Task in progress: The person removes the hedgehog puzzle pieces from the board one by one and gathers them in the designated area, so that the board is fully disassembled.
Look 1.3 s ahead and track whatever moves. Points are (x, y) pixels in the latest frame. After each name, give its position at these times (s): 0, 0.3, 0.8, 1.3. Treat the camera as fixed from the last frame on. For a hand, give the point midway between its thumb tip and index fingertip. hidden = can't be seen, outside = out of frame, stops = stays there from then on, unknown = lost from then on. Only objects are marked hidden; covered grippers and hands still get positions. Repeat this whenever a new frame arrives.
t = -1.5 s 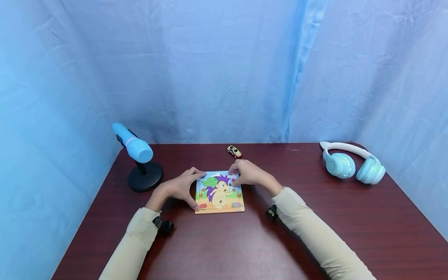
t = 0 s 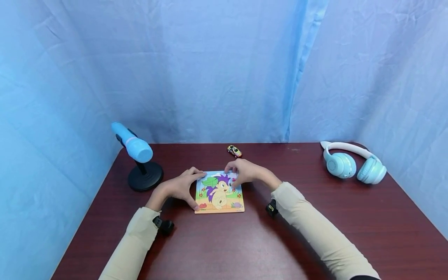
puzzle piece with pink butterfly: (232, 178) (233, 177) (233, 176) (246, 173)
right hand: (231, 179) (232, 180) (233, 177) (249, 173)

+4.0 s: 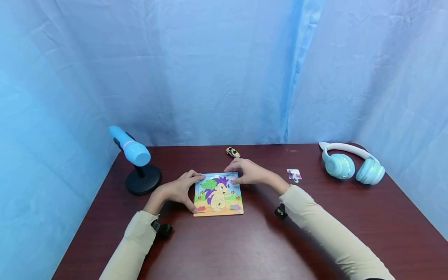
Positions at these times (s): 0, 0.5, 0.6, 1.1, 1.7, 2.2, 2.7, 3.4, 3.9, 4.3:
purple and green puzzle piece: (218, 180) (218, 180) (218, 180) (219, 180) (219, 180) (219, 179) (219, 179) (220, 179) (227, 179) (246, 175)
right hand: (232, 177) (222, 183) (221, 183) (221, 182) (221, 182) (221, 182) (221, 181) (221, 181) (228, 179) (249, 175)

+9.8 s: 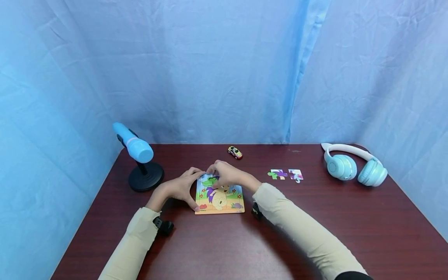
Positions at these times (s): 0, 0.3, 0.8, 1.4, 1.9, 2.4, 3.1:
blue and green puzzle piece: (207, 179) (207, 179) (210, 178) (234, 178) (252, 176) (258, 175) (259, 174)
right hand: (213, 180) (213, 179) (216, 178) (239, 176) (257, 175) (264, 174) (264, 173)

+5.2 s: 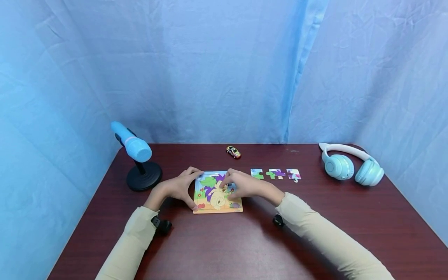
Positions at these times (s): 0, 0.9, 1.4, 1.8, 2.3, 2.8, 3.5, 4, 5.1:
puzzle piece with flower and grass: (232, 189) (232, 190) (232, 189) (230, 189) (235, 189) (258, 192) (291, 190) (297, 190) hidden
right hand: (227, 193) (233, 190) (233, 191) (232, 192) (236, 191) (260, 191) (294, 190) (299, 189) (255, 189)

